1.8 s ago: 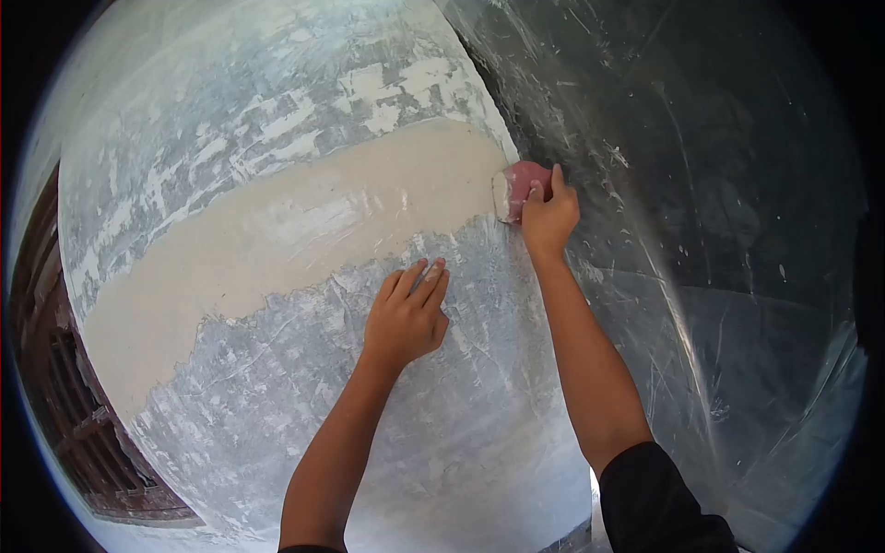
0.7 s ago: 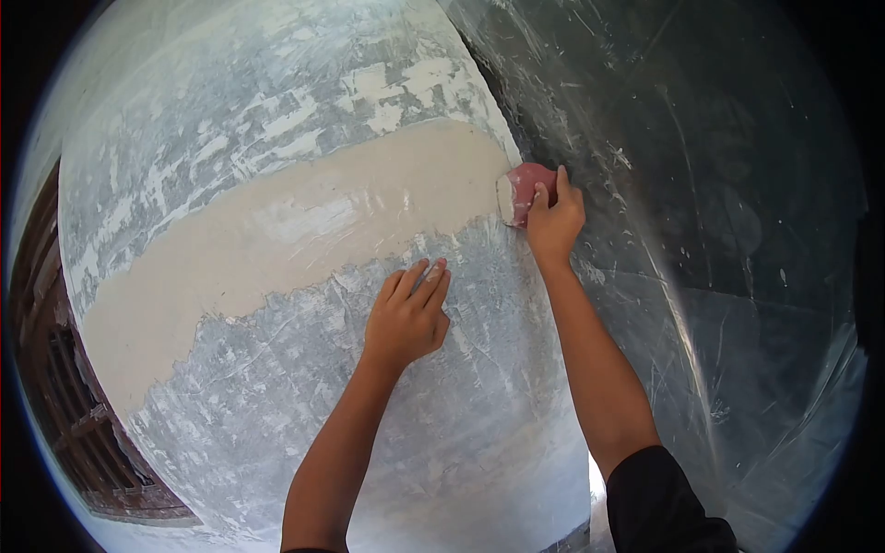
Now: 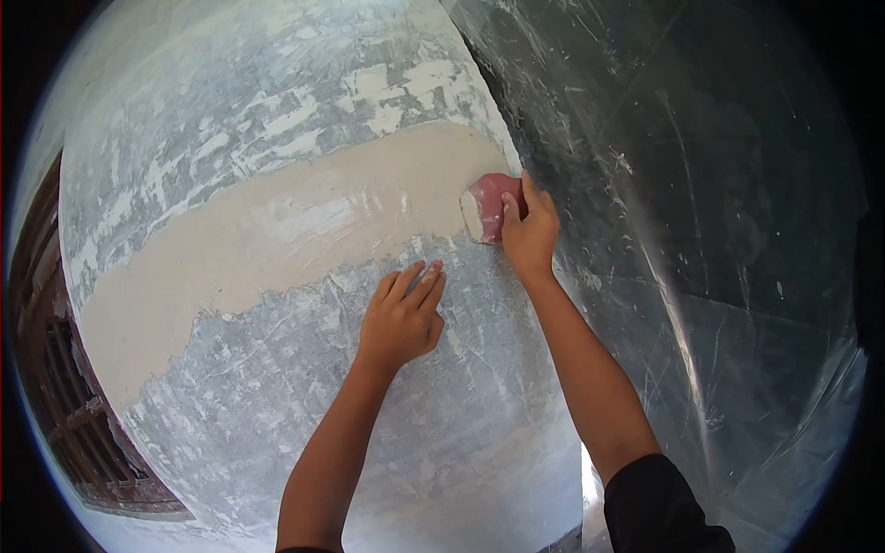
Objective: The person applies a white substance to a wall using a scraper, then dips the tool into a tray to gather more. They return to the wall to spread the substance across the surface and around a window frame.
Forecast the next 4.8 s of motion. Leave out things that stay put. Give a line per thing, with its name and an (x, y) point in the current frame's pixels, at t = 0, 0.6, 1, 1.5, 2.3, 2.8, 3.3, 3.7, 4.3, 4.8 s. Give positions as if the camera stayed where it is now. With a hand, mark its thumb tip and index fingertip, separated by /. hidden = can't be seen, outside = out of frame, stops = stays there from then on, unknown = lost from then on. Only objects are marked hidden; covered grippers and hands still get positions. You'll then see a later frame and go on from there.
red plastic scraper: (491, 206) (540, 230) (538, 230) (558, 281) (631, 490) outside outside outside outside outside
left hand: (429, 309)/(439, 276) (427, 310)/(442, 276) (426, 308)/(442, 275) (500, 361)/(511, 342) (588, 532)/(589, 534) outside outside outside outside outside
right hand: (508, 199)/(527, 174) (546, 224)/(571, 205) (556, 228)/(578, 208) (578, 277)/(585, 264) (646, 488)/(655, 477) outside outside outside outside outside

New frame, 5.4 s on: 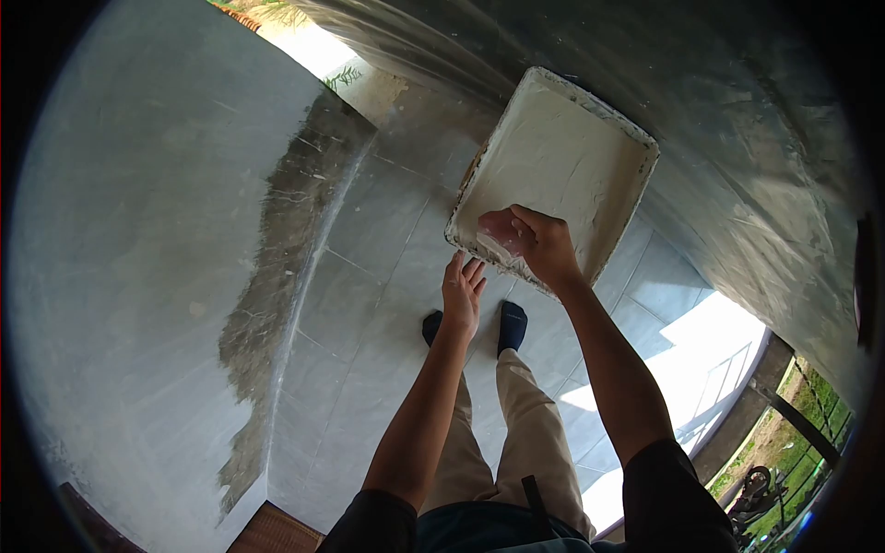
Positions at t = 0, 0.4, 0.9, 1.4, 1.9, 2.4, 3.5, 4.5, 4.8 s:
red plastic scraper: (502, 231) (491, 228) (497, 235) (506, 221) (356, 136) hidden hidden hidden hidden
right hand: (514, 225)/(509, 209) (506, 220)/(498, 205) (509, 217)/(503, 205) (521, 200)/(514, 187) (382, 131)/(372, 104) unknown

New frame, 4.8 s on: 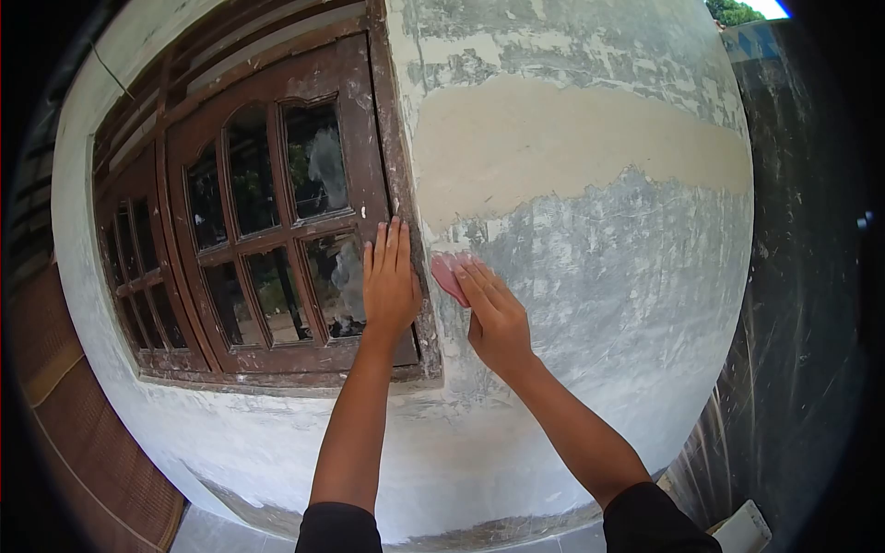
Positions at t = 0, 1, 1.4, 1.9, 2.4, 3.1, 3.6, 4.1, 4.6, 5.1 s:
red plastic scraper: (452, 275) (461, 300) (461, 260) (440, 184) (460, 208) (509, 197) (440, 243) (510, 211) (446, 240) (510, 236)
right hand: (476, 298)/(460, 266) (456, 333)/(452, 304) (483, 265)/(459, 214) (451, 179)/(435, 128) (466, 206)/(464, 160) (511, 192)/(535, 155) (449, 240)/(459, 198) (513, 208)/(542, 179) (450, 240)/(466, 201) (512, 233)/(540, 208)

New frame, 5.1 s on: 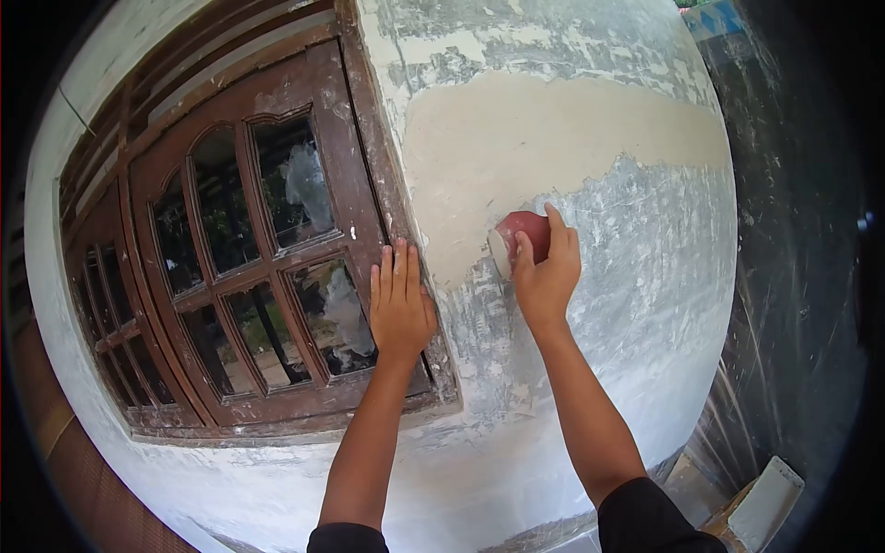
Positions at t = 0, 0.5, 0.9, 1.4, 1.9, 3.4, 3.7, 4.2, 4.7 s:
red plastic scraper: (519, 239) (465, 269) (464, 250) (542, 209) (475, 247) (489, 212) (457, 237) (545, 187) (530, 191)
right hand: (521, 236)/(547, 205) (467, 268)/(478, 229) (472, 246)/(488, 208) (546, 201)/(573, 177) (481, 240)/(501, 204) (493, 206)/(509, 171) (460, 236)/(465, 198) (550, 178)/(573, 153) (534, 183)/(556, 153)

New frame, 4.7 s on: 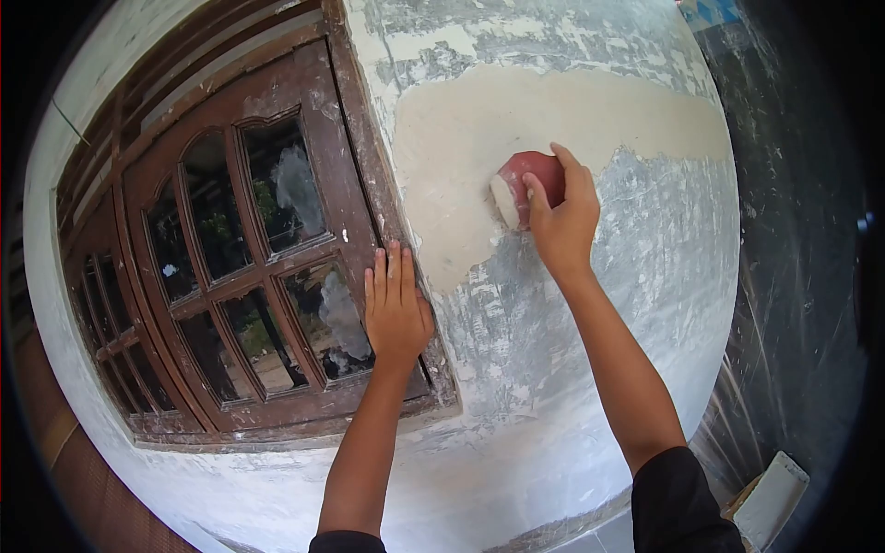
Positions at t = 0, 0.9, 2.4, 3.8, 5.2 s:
red plastic scraper: (526, 188) (451, 237) (550, 191) (549, 184) (508, 226)
right hand: (529, 179)/(552, 147) (454, 238)/(461, 197) (548, 186)/(572, 159) (542, 179)/(563, 152) (518, 224)/(539, 191)

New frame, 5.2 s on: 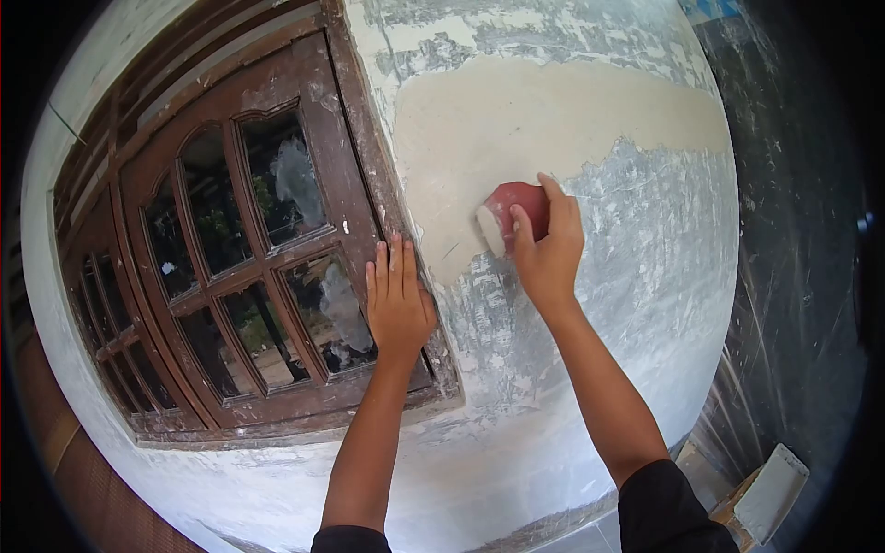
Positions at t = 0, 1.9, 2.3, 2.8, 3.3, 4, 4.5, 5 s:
red plastic scraper: (510, 216) (483, 254) (537, 245) (533, 227) (498, 234) (536, 227) (527, 225) (557, 250)
right hand: (519, 214)/(541, 180) (488, 255)/(505, 220) (545, 242)/(577, 219) (541, 221)/(567, 195) (502, 235)/(518, 199) (537, 224)/(565, 193) (537, 219)/(562, 192) (572, 245)/(592, 216)

